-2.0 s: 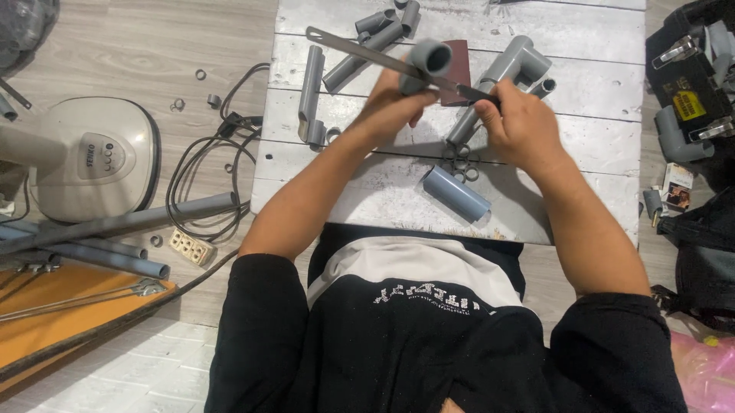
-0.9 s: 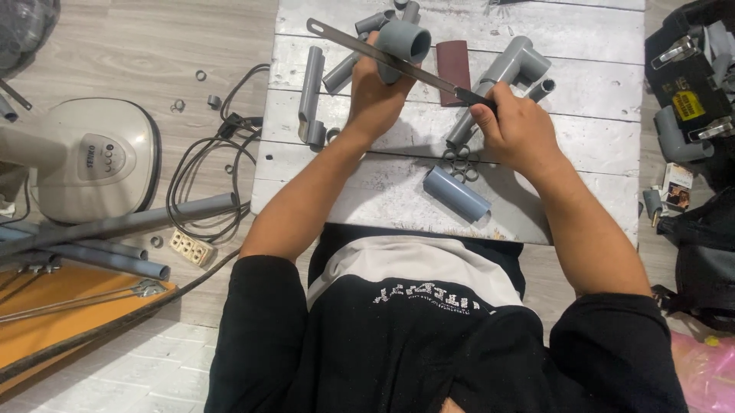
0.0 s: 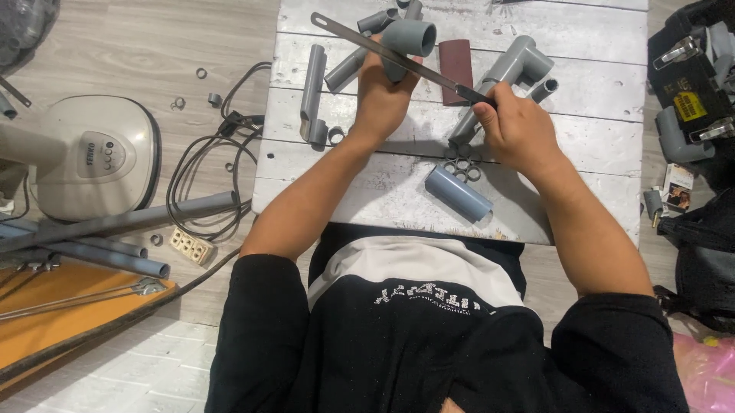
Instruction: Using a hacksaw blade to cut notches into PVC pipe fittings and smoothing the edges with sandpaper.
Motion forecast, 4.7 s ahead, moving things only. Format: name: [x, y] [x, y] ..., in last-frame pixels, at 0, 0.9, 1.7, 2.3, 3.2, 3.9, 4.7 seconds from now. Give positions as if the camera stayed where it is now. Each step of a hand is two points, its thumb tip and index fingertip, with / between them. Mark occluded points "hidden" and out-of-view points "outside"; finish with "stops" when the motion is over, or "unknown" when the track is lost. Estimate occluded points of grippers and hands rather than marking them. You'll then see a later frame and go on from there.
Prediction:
gray PVC elbow fitting: [403, 42] [431, 64] [427, 67] [422, 62] [450, 89] [426, 66] [428, 65]
hacksaw blade with black grip: [404, 61] [400, 66] [411, 78] [419, 80] [396, 105] [413, 82] [413, 77]
left hand: [420, 62]/[405, 34] [444, 84]/[429, 62] [435, 114]/[435, 102] [434, 114]/[428, 109] [446, 131]/[437, 130] [432, 114]/[429, 125] [449, 106]/[435, 116]
right hand: [475, 103]/[490, 104] [472, 108]/[488, 103] [487, 100]/[506, 100] [494, 99]/[517, 96] [471, 114]/[493, 112] [483, 103]/[504, 106] [481, 95]/[500, 94]

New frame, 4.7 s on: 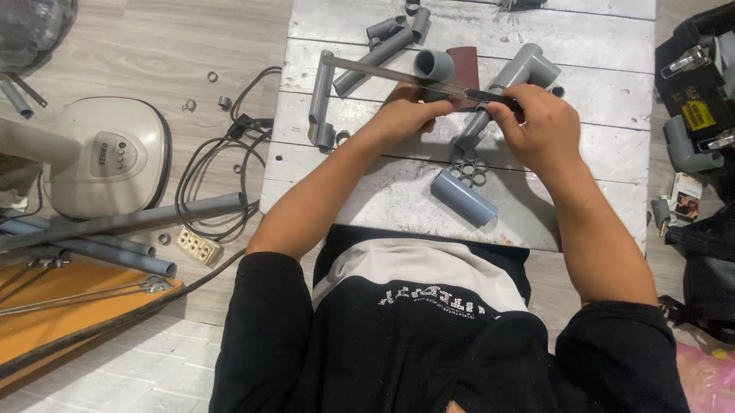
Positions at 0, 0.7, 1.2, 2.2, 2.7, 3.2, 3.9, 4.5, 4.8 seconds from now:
gray PVC elbow fitting: [435, 70] [437, 74] [420, 65] [432, 70] [421, 62] [439, 60] [436, 56] [428, 43] [422, 41]
hacksaw blade with black grip: [420, 81] [417, 81] [423, 77] [416, 85] [472, 44] [426, 74] [425, 60] [435, 49] [432, 47]
left hand: [455, 111]/[441, 120] [449, 100]/[449, 89] [433, 89]/[420, 43] [449, 109]/[442, 91] [440, 105]/[449, 92] [449, 100]/[441, 71] [445, 91]/[436, 64] [436, 72]/[413, 58] [429, 64]/[409, 48]
right hand: [487, 100]/[506, 99] [480, 105]/[498, 98] [488, 101]/[509, 97] [488, 106]/[505, 98] [528, 81]/[533, 89] [500, 97]/[507, 97] [494, 96]/[504, 92] [505, 96]/[507, 88] [500, 99]/[497, 93]

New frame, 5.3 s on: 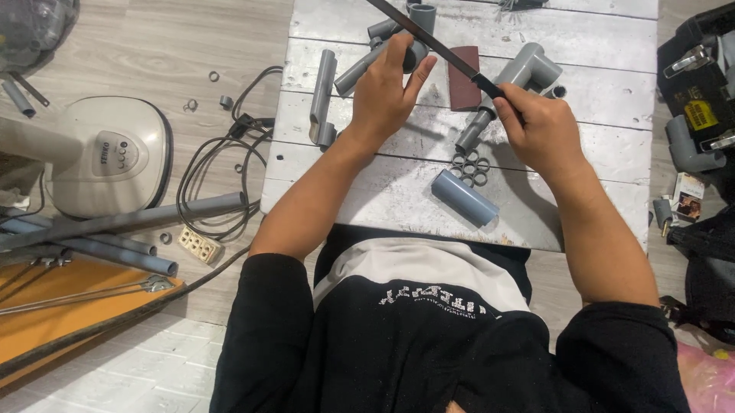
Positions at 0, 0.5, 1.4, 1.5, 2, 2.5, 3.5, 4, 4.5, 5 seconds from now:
gray PVC elbow fitting: [418, 32] [418, 34] [436, 61] [422, 54] [441, 64] [421, 42] [447, 47] [439, 41] [455, 52] [456, 51]
hacksaw blade with black grip: [435, 46] [435, 45] [436, 50] [439, 49] [439, 50] [437, 49] [443, 43] [443, 44] [449, 46] [456, 63]
left hand: [431, 61]/[412, 43] [434, 62]/[414, 43] [451, 81]/[428, 74] [437, 66]/[418, 64] [454, 84]/[437, 68] [430, 61]/[422, 47] [442, 73]/[434, 43] [438, 65]/[429, 38] [448, 82]/[445, 61] [441, 79]/[439, 61]

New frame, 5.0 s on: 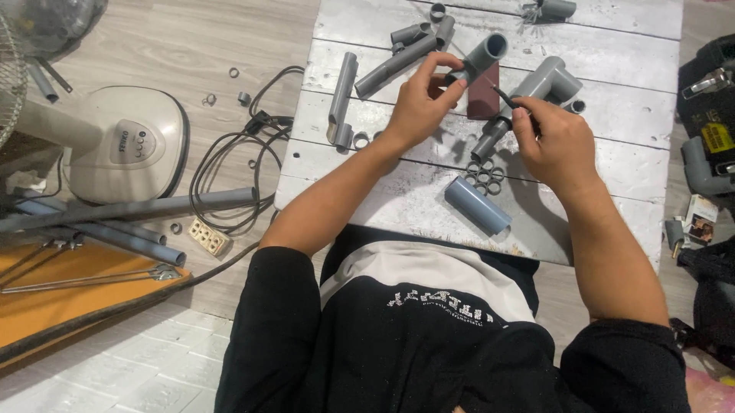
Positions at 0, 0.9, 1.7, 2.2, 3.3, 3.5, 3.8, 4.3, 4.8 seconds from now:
gray PVC elbow fitting: [479, 60] [474, 70] [486, 70] [455, 48] [470, 52] [469, 54] [470, 58] [471, 57] [463, 48]
hacksaw blade with black grip: [478, 72] [443, 71] [446, 60] [469, 56] [455, 54] stops
left hand: [462, 87]/[462, 70] [445, 73]/[472, 74] [455, 79]/[478, 72] [428, 57]/[453, 57] [454, 80]/[463, 67] [454, 84]/[458, 71] [458, 91]/[454, 68] [464, 95]/[469, 68] [459, 85]/[462, 61]

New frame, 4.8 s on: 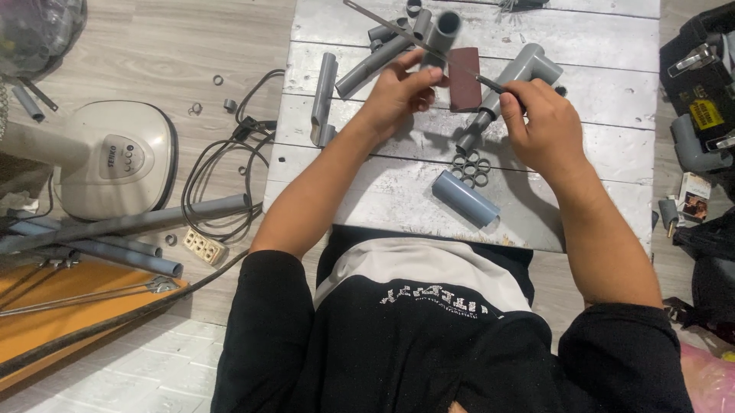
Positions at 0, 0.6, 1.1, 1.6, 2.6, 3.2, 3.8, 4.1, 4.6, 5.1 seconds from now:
gray PVC elbow fitting: [441, 39] [439, 35] [435, 37] [455, 58] [444, 42] [443, 40] [437, 35] [463, 63] [460, 63] [466, 62]
left hand: [439, 76]/[442, 52] [432, 73]/[433, 49] [432, 72]/[423, 50] [449, 92]/[445, 72] [440, 77]/[433, 58] [439, 77]/[441, 59] [437, 73]/[431, 50] [458, 99]/[452, 74] [457, 99]/[447, 70] [458, 96]/[456, 75]

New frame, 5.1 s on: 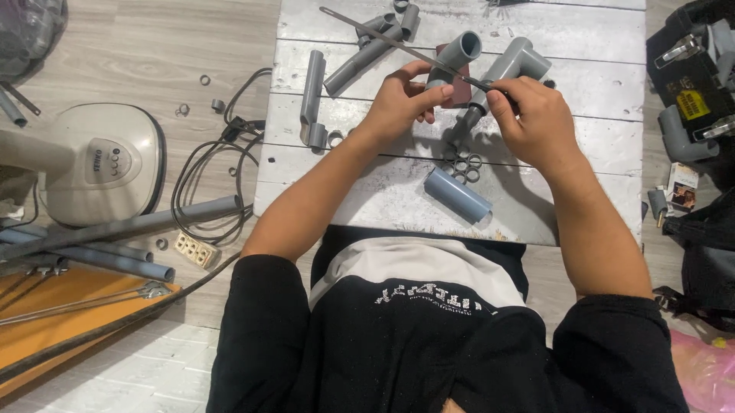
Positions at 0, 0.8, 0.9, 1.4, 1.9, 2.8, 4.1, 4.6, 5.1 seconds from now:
gray PVC elbow fitting: [454, 60] [430, 51] [432, 54] [435, 59] [433, 57] [436, 50] [441, 49] [441, 48] [435, 45]
hacksaw blade with black grip: [413, 53] [415, 54] [412, 55] [410, 59] [410, 58] [422, 55] [426, 55] [431, 58] [426, 56]
left hand: [447, 94]/[445, 73] [440, 92]/[411, 43] [441, 97]/[415, 47] [442, 102]/[419, 50] [441, 99]/[418, 48] [445, 89]/[422, 42] [440, 86]/[433, 54] [431, 81]/[448, 66] [425, 72]/[441, 63]
right hand: [493, 93]/[491, 88] [492, 94]/[493, 88] [490, 95]/[488, 90] [488, 97]/[487, 92] [488, 97]/[488, 92] [495, 92]/[496, 88] [499, 89]/[501, 86] [507, 88]/[504, 84] [508, 87]/[505, 83]

